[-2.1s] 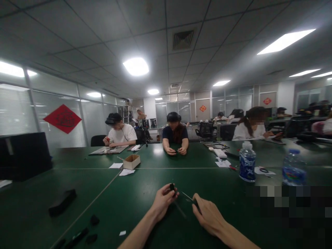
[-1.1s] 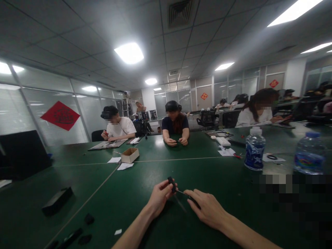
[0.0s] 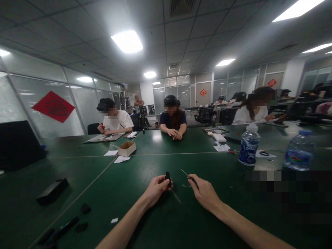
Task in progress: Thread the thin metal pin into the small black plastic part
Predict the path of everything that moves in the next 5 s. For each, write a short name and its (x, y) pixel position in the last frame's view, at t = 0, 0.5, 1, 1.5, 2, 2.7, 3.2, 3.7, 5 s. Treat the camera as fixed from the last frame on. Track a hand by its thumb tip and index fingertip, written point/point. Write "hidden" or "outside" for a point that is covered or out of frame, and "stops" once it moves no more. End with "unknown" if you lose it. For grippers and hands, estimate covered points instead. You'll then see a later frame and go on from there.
dark-handled scissors with thin blades: (191, 178) (185, 191) (184, 189) (185, 190) (185, 190) (185, 190) (185, 190) (185, 190) (185, 184)
right hand: (188, 183)/(184, 182) (184, 192)/(180, 190) (185, 191)/(181, 189) (184, 192)/(180, 189) (184, 192)/(181, 190) (185, 189)/(182, 188) (184, 192)/(180, 189) (185, 192)/(180, 188) (186, 187)/(184, 184)

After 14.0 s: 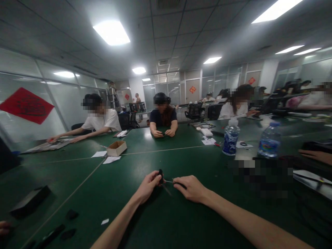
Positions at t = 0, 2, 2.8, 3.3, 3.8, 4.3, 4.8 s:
small black plastic part: (161, 176) (153, 179) stops
dark-handled scissors with thin blades: (176, 183) (162, 189) stops

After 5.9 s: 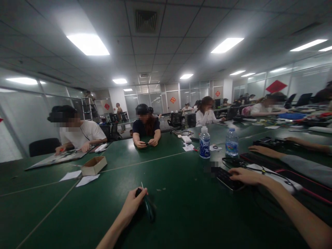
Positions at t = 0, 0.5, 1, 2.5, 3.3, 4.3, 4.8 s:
right hand: (230, 177)/(227, 175) (230, 178)/(227, 175) (221, 172)/(224, 173) (229, 167)/(229, 170) (225, 173)/(225, 172) (226, 169)/(226, 170) (232, 166)/(230, 164)

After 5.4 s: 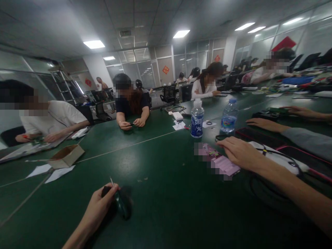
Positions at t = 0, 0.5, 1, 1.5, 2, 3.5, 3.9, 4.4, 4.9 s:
left hand: (119, 186)/(119, 191) (121, 186)/(119, 189) (121, 186)/(119, 189) (119, 186)/(118, 190) (118, 187)/(118, 190) (119, 187)/(119, 191) (118, 187)/(118, 192) (116, 188)/(117, 195) (114, 190)/(118, 195)
right hand: (224, 147)/(216, 144) (232, 149)/(220, 145) (234, 150)/(221, 147) (236, 157)/(228, 160) (238, 157)/(230, 161) (245, 157)/(242, 163) (242, 161)/(239, 168) (232, 152)/(226, 153) (203, 162)/(210, 143)

